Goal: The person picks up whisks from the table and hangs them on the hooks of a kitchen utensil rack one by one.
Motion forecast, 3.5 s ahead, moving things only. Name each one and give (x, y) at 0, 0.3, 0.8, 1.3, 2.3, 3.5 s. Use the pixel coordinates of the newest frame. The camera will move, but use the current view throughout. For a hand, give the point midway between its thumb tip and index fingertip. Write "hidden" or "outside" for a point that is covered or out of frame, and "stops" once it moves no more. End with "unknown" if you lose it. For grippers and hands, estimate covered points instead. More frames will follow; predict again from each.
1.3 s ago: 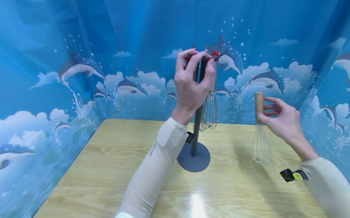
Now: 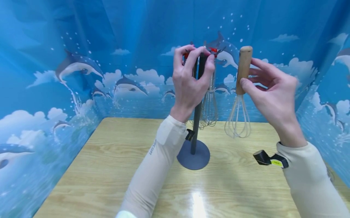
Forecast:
wooden-handled whisk: (240, 92) (235, 88) (230, 83) (227, 85) (227, 86) (226, 80)
left hand: (210, 55) (210, 56) (209, 56) (210, 55) (208, 56) (199, 51)
right hand: (245, 69) (238, 65) (234, 60) (227, 62) (225, 63) (278, 96)

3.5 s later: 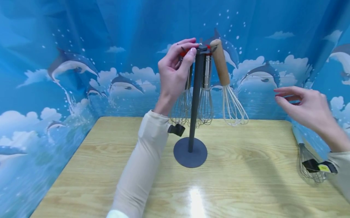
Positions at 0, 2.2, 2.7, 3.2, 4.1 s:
light blue-handled whisk: (302, 149) hidden hidden hidden (279, 120)
left hand: (195, 49) (201, 53) stops

